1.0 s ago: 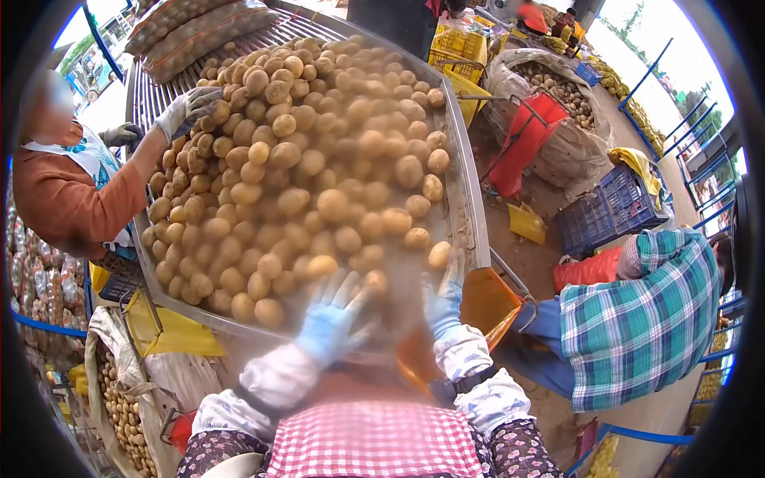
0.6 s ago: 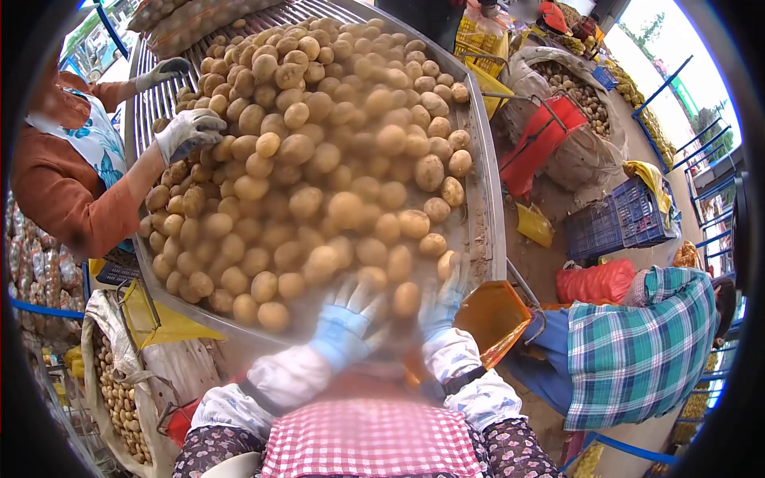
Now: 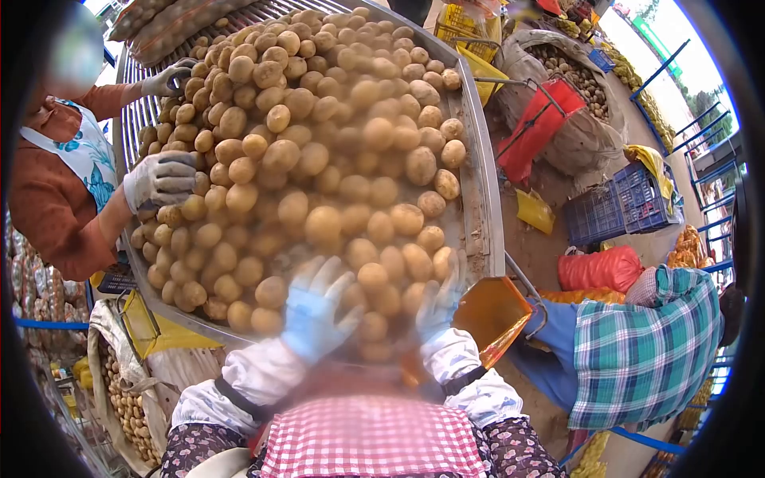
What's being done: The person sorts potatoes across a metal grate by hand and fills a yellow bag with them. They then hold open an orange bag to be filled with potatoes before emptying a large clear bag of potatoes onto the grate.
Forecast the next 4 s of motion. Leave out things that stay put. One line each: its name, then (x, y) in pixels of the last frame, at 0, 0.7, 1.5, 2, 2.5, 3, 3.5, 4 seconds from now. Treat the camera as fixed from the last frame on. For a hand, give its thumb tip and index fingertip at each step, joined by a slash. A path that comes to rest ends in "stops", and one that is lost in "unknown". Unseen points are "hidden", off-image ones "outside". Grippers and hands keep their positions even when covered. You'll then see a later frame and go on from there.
large round yellow potato: (323, 223) (323, 223) (293, 247) (276, 262) hidden hidden hidden hidden
smooth golden potato: hidden (333, 277) (301, 294) (282, 304) hidden hidden hidden hidden
light brown potato: hidden (421, 295) (424, 297) (363, 286) hidden hidden hidden hidden
left hand: (360, 313)/(355, 279) (327, 260)/(349, 259) (329, 252)/(334, 206) (253, 254)/(305, 256) (230, 301)/(205, 273) (236, 301)/(214, 268) stops
right hand: (428, 282)/(456, 255) (432, 284)/(459, 257) (413, 310)/(422, 289) (360, 305)/(365, 274) (349, 279)/(353, 251) (366, 244)/(370, 215) (342, 236)/(342, 224) (369, 224)/(366, 192)

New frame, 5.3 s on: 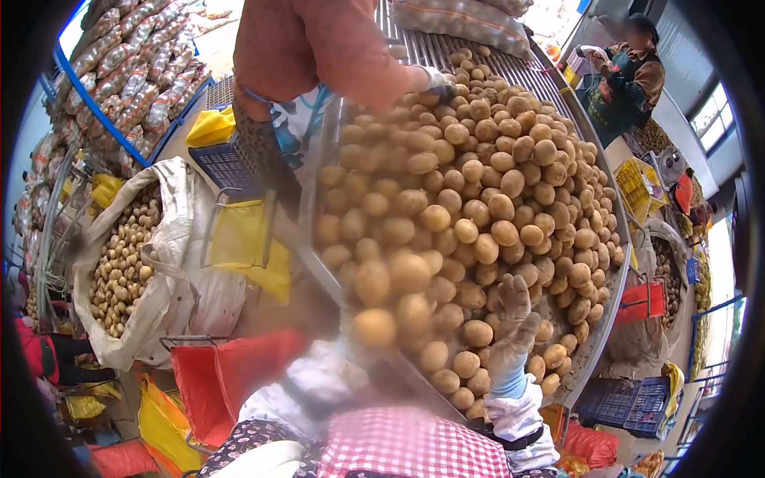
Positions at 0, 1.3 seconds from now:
left hand: (374, 271)/(413, 274) (427, 320)/(431, 302)
right hand: (548, 317)/(519, 280) (465, 342)/(478, 320)

